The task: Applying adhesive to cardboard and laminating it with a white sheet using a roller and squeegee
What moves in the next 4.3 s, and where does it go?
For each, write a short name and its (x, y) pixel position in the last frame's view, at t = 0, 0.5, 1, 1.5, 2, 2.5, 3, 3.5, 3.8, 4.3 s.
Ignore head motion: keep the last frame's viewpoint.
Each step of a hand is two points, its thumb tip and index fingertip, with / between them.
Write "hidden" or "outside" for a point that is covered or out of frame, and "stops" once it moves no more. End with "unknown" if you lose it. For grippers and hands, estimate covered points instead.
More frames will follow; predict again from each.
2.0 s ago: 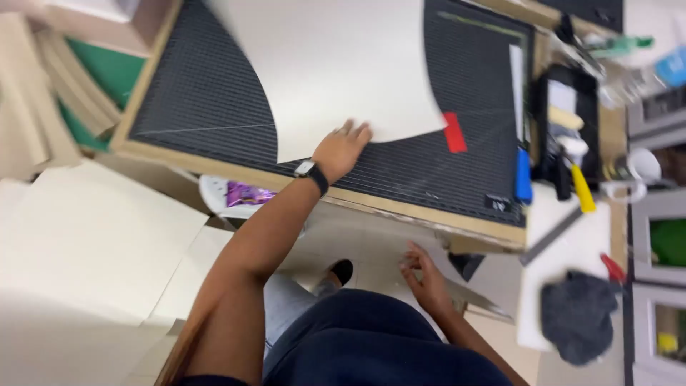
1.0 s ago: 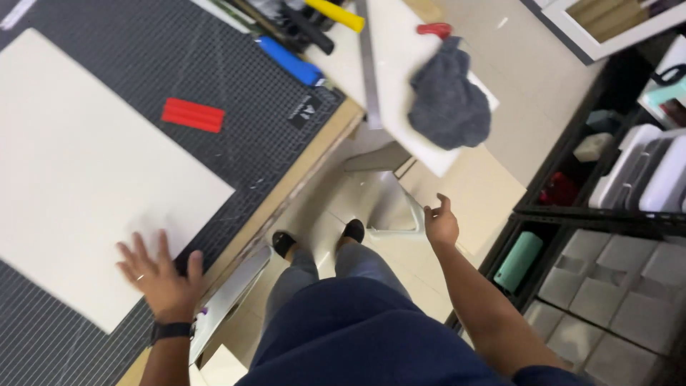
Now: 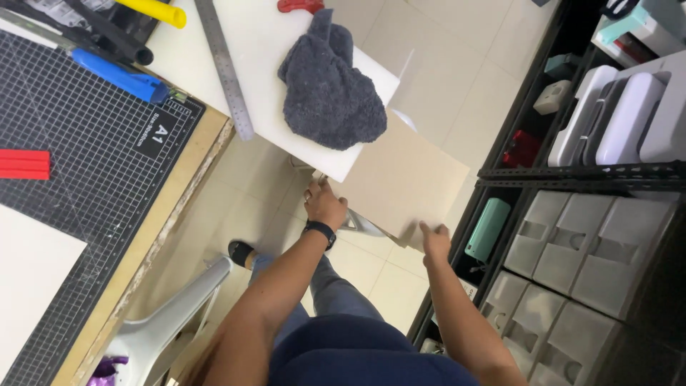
brown cardboard sheet: (402, 180) (546, 163) outside outside outside outside stops
black-handled cream roller: (107, 30) (107, 30) (107, 30) (107, 30) (107, 30) (107, 30) outside outside outside outside
yellow-handled small white roller: (148, 7) (148, 7) (148, 7) (148, 7) (148, 7) (148, 7) outside (136, 14) (152, 22) (149, 24)
left hand: (340, 199)/(321, 181) (412, 242)/(408, 194) outside outside outside outside (169, 69)/(145, 13) (173, 29)/(176, 43) (200, 49)/(198, 40) (205, 54)/(205, 45)
right hand: (420, 222)/(437, 227) (559, 258)/(576, 247) (136, 191)/(150, 165) outside (38, 188)/outside (80, 36)/(66, 1) outside outside outside outside

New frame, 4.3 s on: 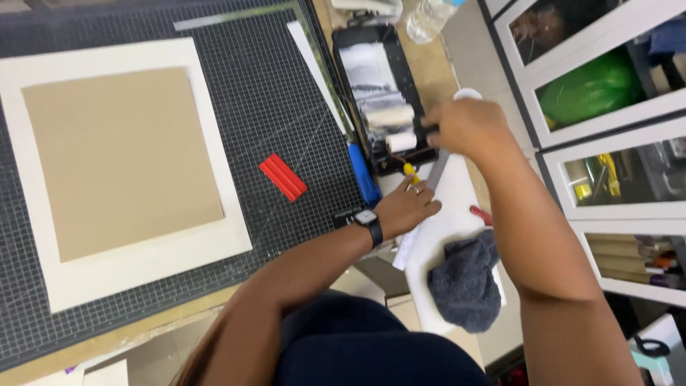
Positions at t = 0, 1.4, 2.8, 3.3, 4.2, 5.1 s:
black-handled cream roller: (405, 121) (396, 101) (157, 153) (167, 221) (155, 99) (110, 135)
yellow-handled small white roller: (408, 166) (399, 162) (386, 174) stops
left hand: (428, 208)/(434, 206) (424, 202)/(430, 200) (102, 247)/(91, 226) (92, 250)/(81, 228) (95, 251)/(83, 229) (100, 248)/(86, 227)
right hand: (431, 137)/(432, 125) (425, 126)/(424, 115) (148, 211)/(149, 186) (125, 299)/(142, 266) (136, 151)/(133, 125) (70, 197)/(76, 167)

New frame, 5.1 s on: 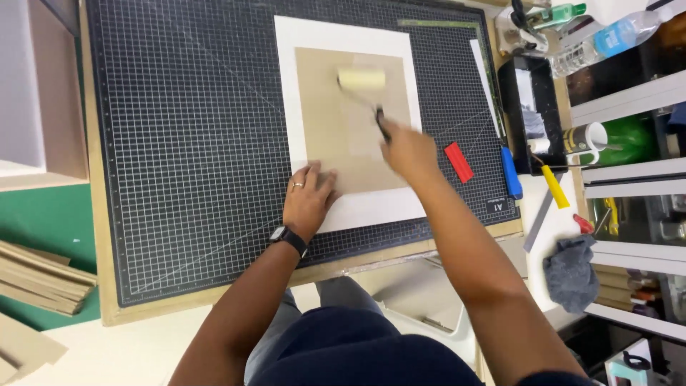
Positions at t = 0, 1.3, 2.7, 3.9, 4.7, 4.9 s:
black-handled cream roller: (367, 102) (331, 150) (387, 123) (347, 66) (387, 71) (436, 71)
left hand: (337, 192)/(333, 173) (331, 208)/(330, 192) (334, 210)/(336, 197) (341, 193)/(337, 194) (344, 192)/(340, 192) (346, 191)/(343, 189)
right hand: (382, 145)/(380, 123) (352, 208)/(351, 178) (453, 149)/(432, 131) (395, 60)/(387, 55) (436, 62)/(426, 56) (488, 66)/(470, 56)

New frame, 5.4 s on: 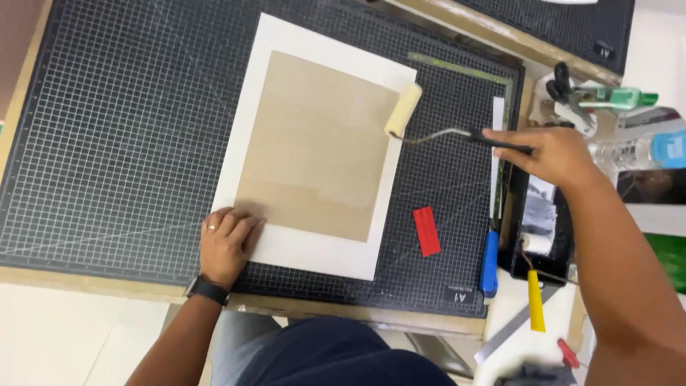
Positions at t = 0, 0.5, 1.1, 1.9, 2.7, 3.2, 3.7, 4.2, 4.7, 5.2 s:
black-handled cream roller: (439, 132) (357, 237) (320, 227) (399, 253) (255, 225) (268, 235) (318, 236) (372, 244) (382, 245) (333, 180)
left hand: (261, 223)/(257, 221) (234, 234)/(237, 224) (238, 234)/(229, 215) (246, 240)/(230, 213) (205, 219)/(210, 196) (205, 219)/(209, 196) (204, 226)/(208, 199) (206, 226)/(211, 202) (209, 221)/(218, 207) (209, 221)/(215, 204)
right hand: (500, 154)/(488, 135) (416, 255)/(400, 237) (381, 246)/(366, 232) (458, 273)/(443, 257) (315, 241)/(309, 228) (327, 248)/(326, 237) (374, 258)/(360, 236) (430, 268)/(418, 246) (399, 310)/(410, 294) (333, 234)/(342, 212)

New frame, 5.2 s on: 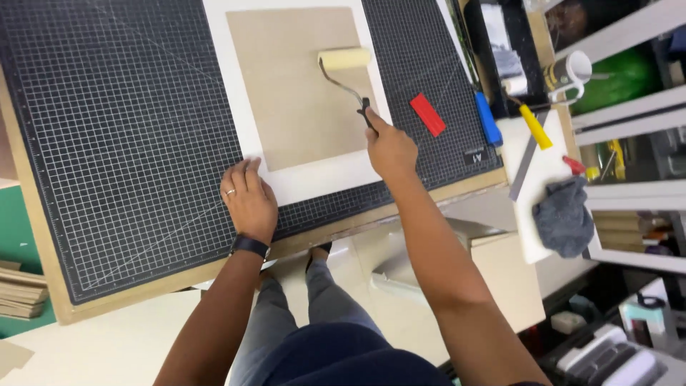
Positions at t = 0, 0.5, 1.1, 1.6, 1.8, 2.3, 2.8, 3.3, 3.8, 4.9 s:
black-handled cream roller: (349, 86) (353, 91) (345, 53) (366, 143) (372, 171) (373, 165) (291, 181) (259, 130) (242, 47) (297, 184)
left hand: (257, 180)/(257, 160) (261, 181)/(261, 157) (260, 180)/(260, 156) (260, 182)/(259, 155) (260, 183)/(259, 157) (263, 185)/(258, 158) (263, 189)/(247, 157) (259, 189)/(245, 157) (258, 188)/(246, 155) (253, 181)/(240, 157)
right hand: (370, 132)/(368, 112) (370, 135)/(370, 115) (362, 93)/(361, 77) (387, 196)/(386, 173) (392, 223)/(392, 200) (397, 214)/(396, 193) (330, 236)/(327, 208) (284, 180)/(285, 156) (259, 85)/(258, 66) (340, 242)/(339, 209)

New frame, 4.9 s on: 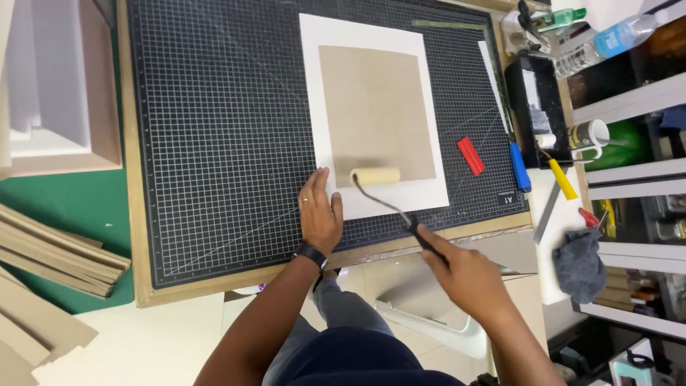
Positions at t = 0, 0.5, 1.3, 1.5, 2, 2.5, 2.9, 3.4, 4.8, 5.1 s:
brown cardboard sheet: (376, 115) (376, 115) (376, 115) (376, 115) (376, 115) (376, 115) (376, 115) (376, 116) (423, 38) (415, 45)
black-handled cream roller: (386, 200) (382, 79) (578, 145) (583, 139) (572, 140) (552, 145) (549, 153) stops
left hand: (333, 193)/(325, 170) (335, 194)/(329, 169) (341, 191)/(338, 169) (349, 189)/(345, 167) (353, 186)/(347, 167) (357, 188)/(348, 168) (345, 186)/(332, 165) (347, 180)/(315, 167) (393, 38)/(367, 1) (377, 51)/(352, 20)
right hand: (427, 255)/(421, 226) (397, 115)/(395, 97) (598, 188)/(598, 176) (604, 171)/(600, 160) (596, 171)/(591, 161) (557, 177)/(559, 163) (473, 172)/(470, 159) (424, 167)/(430, 159) (458, 81)/(473, 62) (465, 76)/(474, 58)

